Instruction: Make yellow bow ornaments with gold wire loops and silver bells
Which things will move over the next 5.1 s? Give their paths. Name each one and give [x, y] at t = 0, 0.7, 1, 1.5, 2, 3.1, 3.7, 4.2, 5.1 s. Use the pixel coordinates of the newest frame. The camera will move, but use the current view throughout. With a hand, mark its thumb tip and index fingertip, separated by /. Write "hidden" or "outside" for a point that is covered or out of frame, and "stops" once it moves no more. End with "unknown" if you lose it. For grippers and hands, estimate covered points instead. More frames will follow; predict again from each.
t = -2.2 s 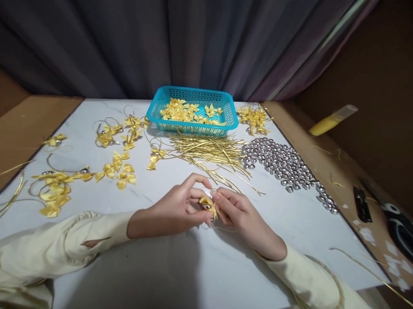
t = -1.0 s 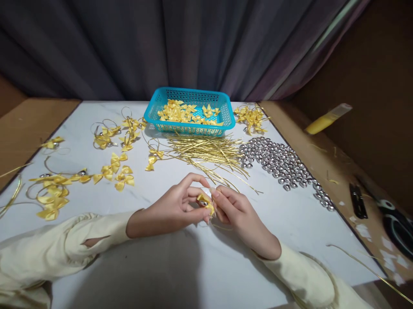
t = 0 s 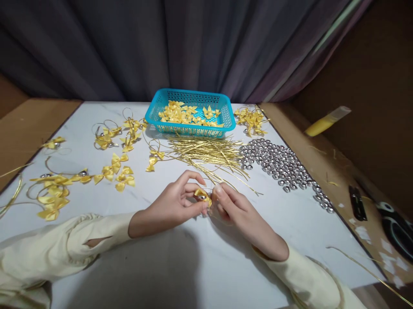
thin gold wire: [212, 196] [212, 196] [212, 197] [213, 197] [214, 195] [216, 212] [216, 213] [215, 214] [211, 193]
left hand: [210, 204]/[204, 186] [209, 195]/[200, 182] [208, 198]/[199, 182] [207, 201]/[200, 184] [211, 200]/[202, 182] [211, 207]/[205, 186] stops
right hand: [214, 186]/[217, 206] [209, 201]/[207, 212] [209, 204]/[211, 218] [211, 208]/[214, 221] [213, 215]/[203, 205] [214, 191]/[222, 211] [214, 191]/[220, 211] [212, 193]/[220, 214] [207, 201]/[218, 220]

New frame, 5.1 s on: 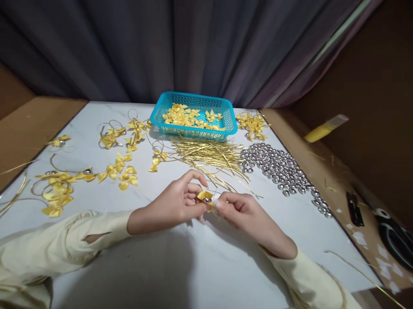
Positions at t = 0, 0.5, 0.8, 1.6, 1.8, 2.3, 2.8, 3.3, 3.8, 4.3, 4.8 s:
yellow bow with silver bell: [205, 198] [205, 194] [207, 196] [204, 191] [202, 187] [206, 187] [208, 193] [207, 209] [220, 205] [216, 202] [216, 207]
thin gold wire: [215, 194] [217, 196] [219, 197] [218, 196] [223, 197] [245, 201] [249, 202] [215, 194] [212, 209] [210, 227] [210, 228]
left hand: [213, 208]/[205, 188] [214, 203]/[205, 185] [216, 206]/[209, 186] [212, 200]/[205, 181] [211, 195]/[202, 177] [214, 193]/[213, 189] [215, 185]/[220, 199] [212, 203]/[213, 220] [222, 202]/[223, 210] [219, 195]/[214, 208] [213, 203]/[212, 211]
right hand: [211, 201]/[220, 220] [214, 213]/[224, 233] [220, 201]/[223, 221] [219, 205]/[225, 227] [226, 207]/[233, 228] [323, 178]/[320, 204] [252, 180]/[256, 153] [218, 205]/[218, 215] [231, 195]/[228, 210] [214, 213]/[222, 218] [223, 214]/[229, 220]

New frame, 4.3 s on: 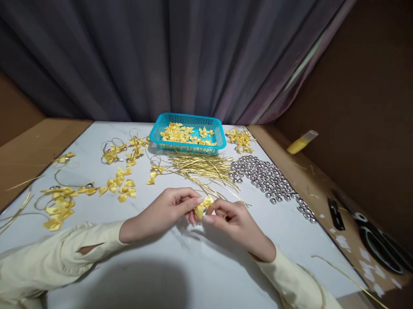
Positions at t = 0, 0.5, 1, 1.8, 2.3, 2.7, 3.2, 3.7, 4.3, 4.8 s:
yellow bow with silver bell: [204, 207] [204, 211] [202, 216] [204, 204] [196, 193] [196, 188] [200, 201] [200, 207] [202, 204] [198, 200]
thin gold wire: [199, 228] [199, 229] [203, 229] [212, 211] [216, 202] [232, 207] hidden hidden hidden [234, 209]
left hand: [206, 200]/[203, 212] [201, 207]/[202, 215] [205, 203]/[198, 222] [200, 198]/[187, 213] [194, 187]/[189, 204] [195, 186]/[195, 199] [201, 197]/[200, 210] [202, 196]/[201, 211] [204, 198]/[197, 211] [200, 191]/[196, 202]
right hand: [203, 216]/[211, 222] [210, 216]/[216, 223] [212, 210]/[212, 227] [200, 216]/[212, 229] [223, 198]/[226, 210] [227, 189]/[227, 191] [201, 198]/[206, 212] [203, 203]/[203, 216] [195, 216]/[203, 225] [252, 177]/[241, 190]

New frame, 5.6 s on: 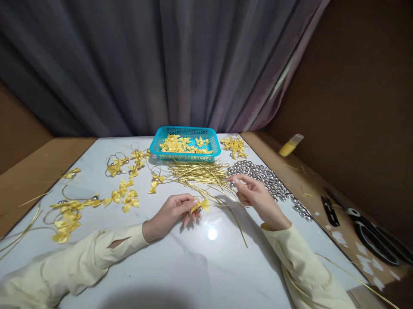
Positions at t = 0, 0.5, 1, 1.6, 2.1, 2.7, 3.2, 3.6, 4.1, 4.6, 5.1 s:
yellow bow with silver bell: [200, 206] [200, 217] [206, 219] [209, 225] [209, 219] [203, 207] [201, 204] [200, 204] [204, 208] [203, 210] [206, 215]
thin gold wire: [230, 209] hidden hidden hidden hidden [203, 228] [201, 218] [205, 219] hidden hidden hidden
left hand: [199, 200]/[198, 210] [202, 232]/[203, 224] [203, 205]/[202, 221] [202, 212]/[202, 224] [208, 222]/[207, 228] [198, 213]/[210, 206] [196, 199]/[194, 213] [198, 196]/[196, 211] [199, 205]/[201, 212] [200, 205]/[200, 214] [204, 212]/[199, 222]
right hand: [234, 180]/[230, 182] [200, 218]/[201, 221] [208, 212]/[210, 222] [211, 218]/[212, 226] [211, 215]/[213, 222] [208, 202]/[205, 214] [199, 216]/[205, 223] [203, 212]/[211, 220] [197, 213]/[207, 224] [202, 216]/[209, 224] [204, 223]/[211, 230]

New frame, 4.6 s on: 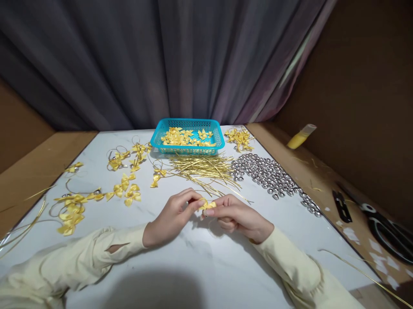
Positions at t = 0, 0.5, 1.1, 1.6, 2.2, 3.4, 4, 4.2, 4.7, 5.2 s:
yellow bow with silver bell: [206, 206] [209, 211] [207, 209] [206, 206] [207, 208] [206, 219] [203, 223] stops
left hand: [203, 201]/[202, 210] [207, 208]/[202, 218] [205, 201]/[205, 211] [207, 199]/[207, 210] [198, 212]/[209, 208] [199, 216]/[214, 212] [208, 214]/[208, 218] [208, 215]/[206, 217] [207, 214]/[207, 214] [201, 218]/[208, 215]
right hand: [205, 212]/[212, 220] [207, 220]/[214, 227] [206, 218]/[219, 225] [206, 209]/[214, 218] [212, 211]/[210, 217] [222, 213]/[212, 207] [220, 214]/[208, 208] [219, 215]/[207, 209] [218, 215]/[208, 210] [218, 217]/[207, 213]

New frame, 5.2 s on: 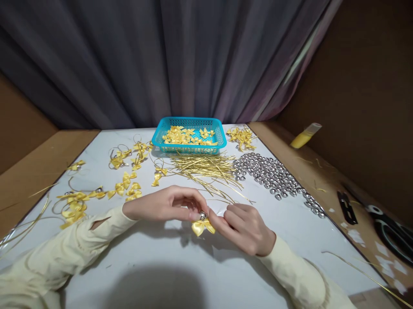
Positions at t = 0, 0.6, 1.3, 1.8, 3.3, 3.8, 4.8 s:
yellow bow with silver bell: [203, 225] [200, 228] [201, 229] [201, 225] [203, 213] [203, 213] [158, 233]
thin gold wire: [217, 202] [215, 201] [215, 201] [215, 202] hidden hidden [208, 192]
left hand: [201, 217]/[209, 214] [204, 218]/[203, 221] [205, 221]/[206, 218] [206, 206]/[202, 226] [207, 222]/[203, 220] [204, 210]/[196, 229] [155, 215]/[158, 214]
right hand: [218, 217]/[208, 212] [218, 220]/[207, 214] [218, 219]/[207, 214] [218, 219]/[207, 213] [210, 207]/[212, 214] [208, 198]/[210, 211] [200, 187]/[200, 177]

